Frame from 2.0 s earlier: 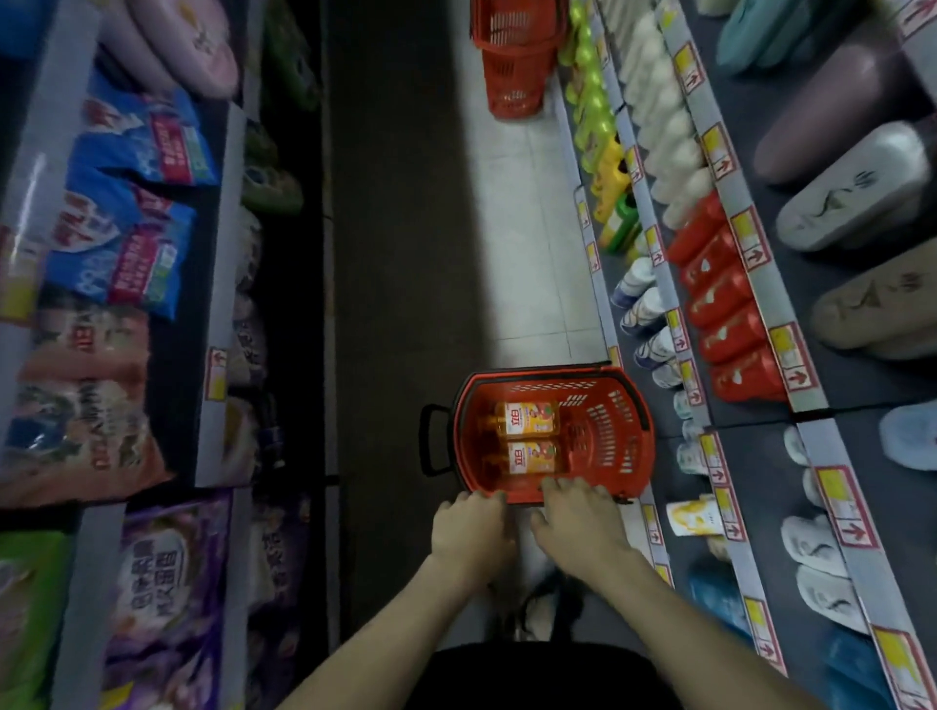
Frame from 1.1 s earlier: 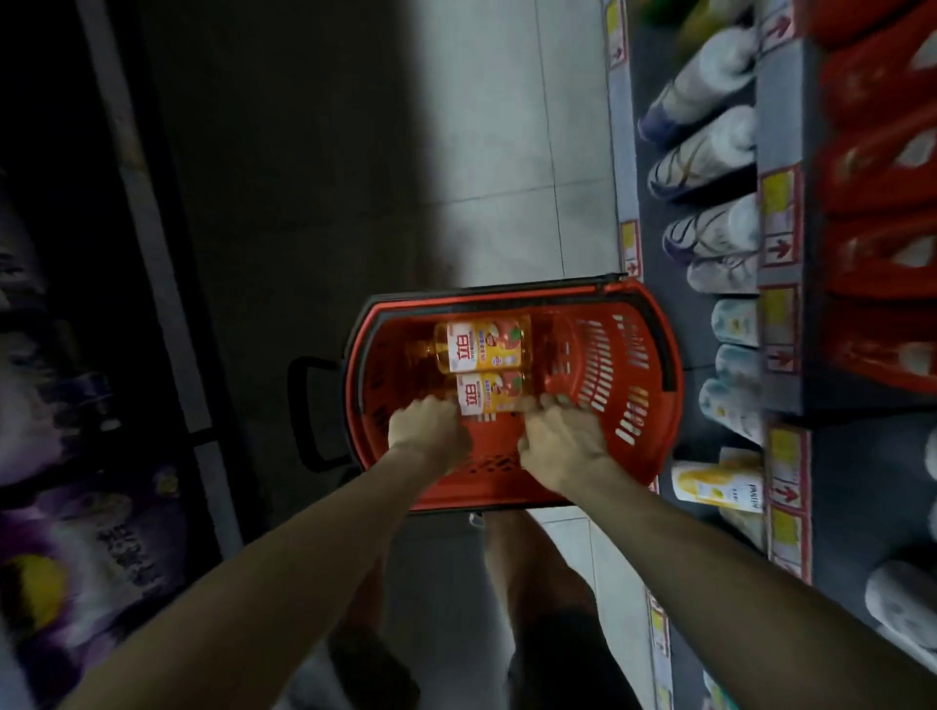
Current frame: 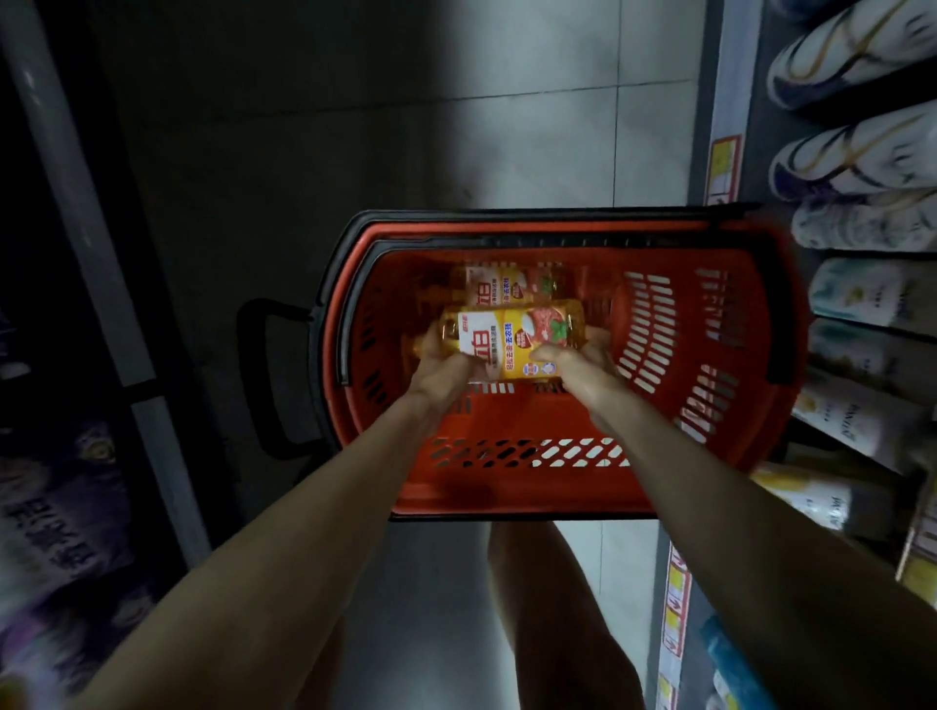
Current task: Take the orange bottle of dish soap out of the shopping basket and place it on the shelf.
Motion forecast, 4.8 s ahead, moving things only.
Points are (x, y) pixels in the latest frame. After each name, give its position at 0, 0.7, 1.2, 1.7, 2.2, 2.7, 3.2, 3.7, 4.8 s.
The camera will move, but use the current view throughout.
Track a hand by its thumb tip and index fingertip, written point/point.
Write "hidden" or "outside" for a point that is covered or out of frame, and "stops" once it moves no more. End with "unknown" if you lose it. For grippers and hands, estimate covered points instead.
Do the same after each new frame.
orange dish soap pump bottle: (505, 341) (605, 407) hidden hidden hidden hidden hidden hidden hidden
left hand: (495, 378)/(463, 333) (525, 395)/(436, 283) unknown
right hand: (531, 351)/(547, 348) (703, 430)/(814, 407) unknown

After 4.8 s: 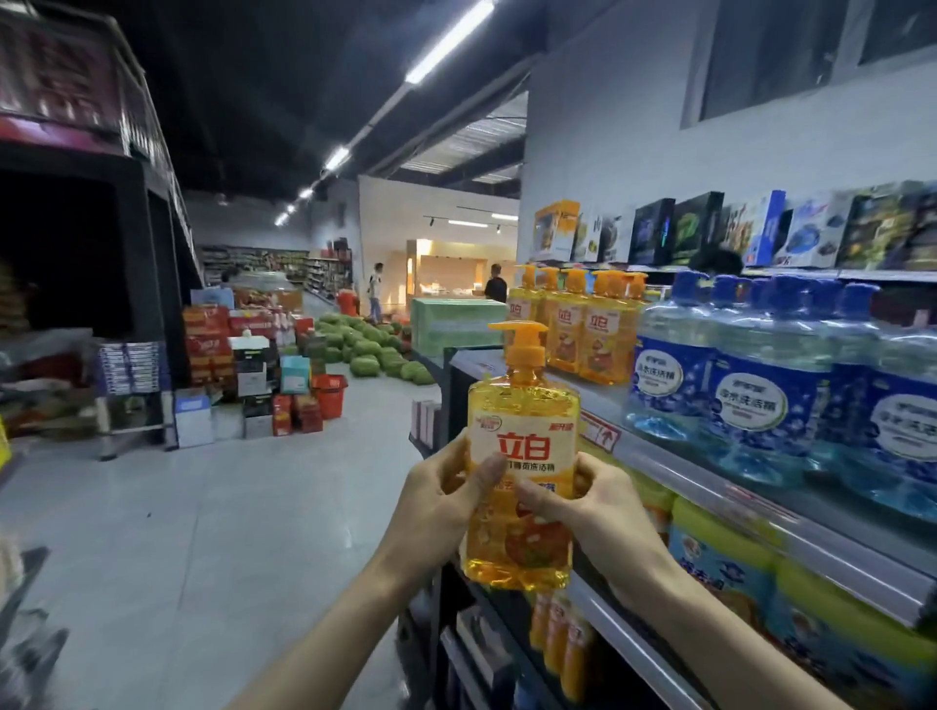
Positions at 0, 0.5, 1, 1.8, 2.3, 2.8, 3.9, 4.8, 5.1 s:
orange dish soap pump bottle: (520, 473) (479, 362) (522, 313) (525, 323) (521, 322) (527, 322) (515, 318) hidden hidden
left hand: (500, 455)/(507, 434) (467, 357)/(480, 345) (513, 300)/(522, 296) (523, 324)/(531, 314) (513, 347)/(529, 342) (513, 353)/(525, 353) (540, 368)/(553, 353) outside unknown
right hand: (515, 486)/(528, 457) (474, 374)/(498, 359) (518, 318)/(539, 310) (521, 336)/(540, 325) (531, 338)/(547, 335) (543, 343)/(566, 345) (547, 376)/(573, 361) outside unknown

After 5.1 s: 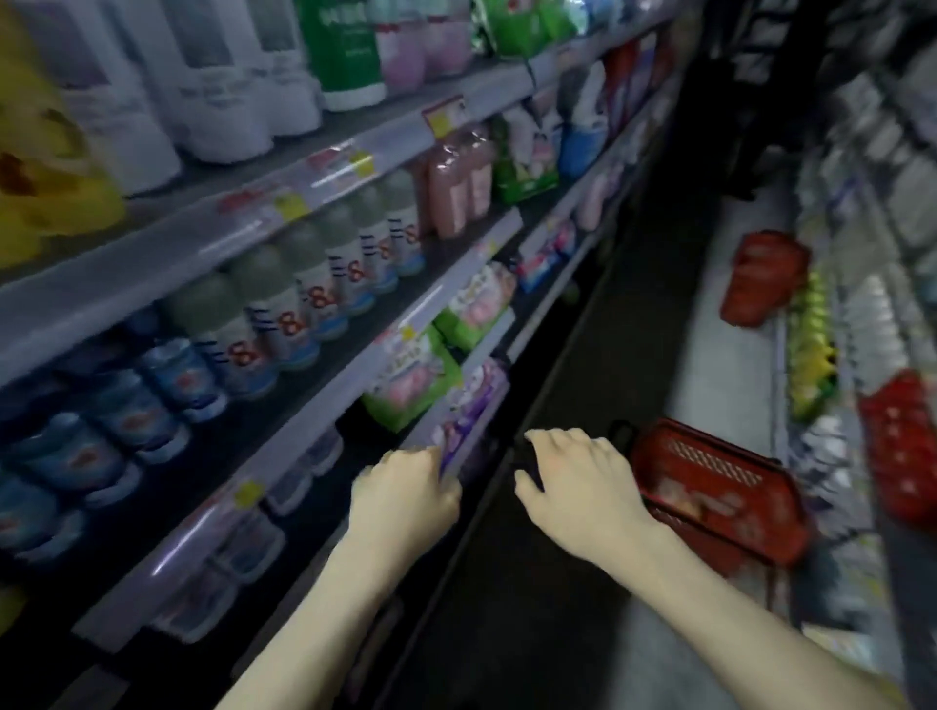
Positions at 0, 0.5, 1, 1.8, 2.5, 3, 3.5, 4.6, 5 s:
orange dish soap pump bottle: hidden (674, 514) (674, 514) (674, 514) (674, 514) (671, 519) (673, 517) (738, 406) (768, 342)
left hand: (455, 475)/(443, 464) (655, 492)/(640, 484) (730, 470)/(715, 471) (695, 422)/(689, 423) (673, 490)/(664, 486) (664, 511)/(644, 514) (661, 506)/(656, 513) (726, 388)/(697, 388) (747, 319)/(729, 315)
right hand: (515, 471)/(530, 443) (693, 510)/(704, 506) (781, 488)/(789, 493) (745, 440)/(749, 447) (712, 498)/(715, 501) (684, 522)/(690, 533) (684, 518)/(683, 520) (759, 409)/(769, 420) (795, 352)/(790, 355)

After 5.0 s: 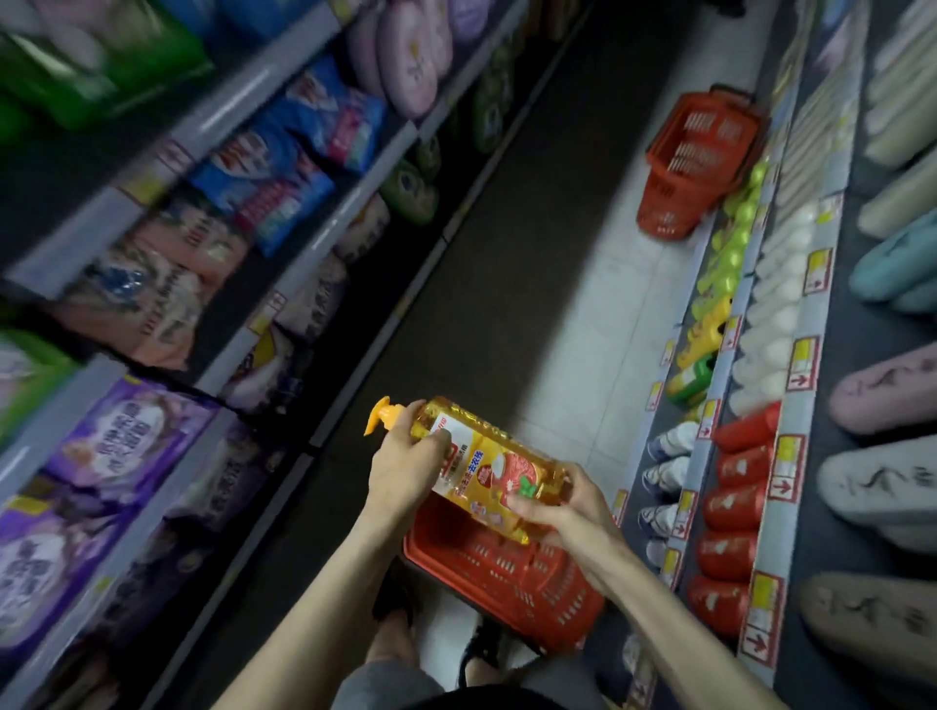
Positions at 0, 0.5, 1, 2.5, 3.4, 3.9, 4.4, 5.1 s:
orange dish soap pump bottle: (482, 468) (370, 421) outside hidden hidden hidden hidden hidden
left hand: (442, 430)/(433, 402) (282, 426)/(285, 414) outside unknown
right hand: (502, 512)/(532, 476) (424, 486)/(432, 431) outside unknown

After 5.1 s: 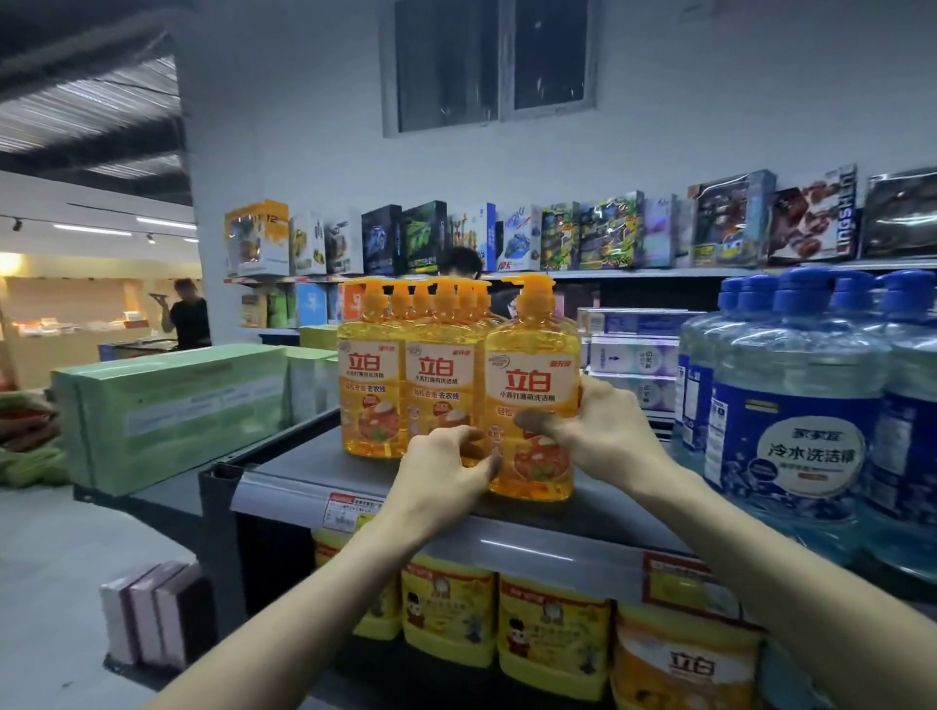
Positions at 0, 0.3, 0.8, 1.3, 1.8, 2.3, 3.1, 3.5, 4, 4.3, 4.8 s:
left hand: (500, 445)/(487, 425) (501, 470)/(491, 466) (495, 471)/(489, 457) (498, 457)/(495, 446) (525, 463)/(522, 437) outside unknown
right hand: (516, 412)/(526, 385) (508, 403)/(520, 383) (516, 428)/(525, 413) (511, 440)/(529, 426) (559, 446)/(579, 448) outside unknown

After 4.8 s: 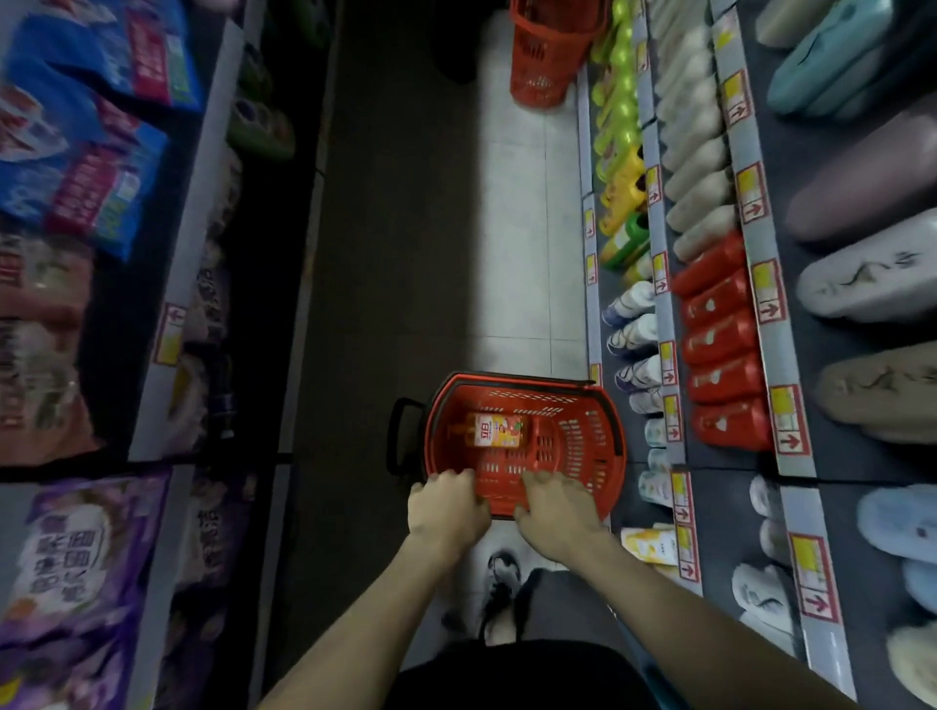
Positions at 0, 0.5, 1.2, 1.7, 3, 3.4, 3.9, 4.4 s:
orange dish soap pump bottle: (495, 430) (495, 430) (496, 427) (495, 431) (517, 378) (503, 311) (433, 211) outside
left hand: (477, 496)/(469, 493) (478, 451)/(472, 450) (483, 434)/(463, 427) (483, 438)/(479, 434) (489, 399)/(446, 350) (429, 339)/(375, 246) (552, 301)/outside unknown
right hand: (521, 502)/(529, 483) (534, 449)/(539, 439) (514, 444)/(525, 436) (506, 453)/(516, 442) (543, 385)/(572, 372) (568, 346)/(552, 284) (569, 262)/(507, 200) outside/(208, 555)

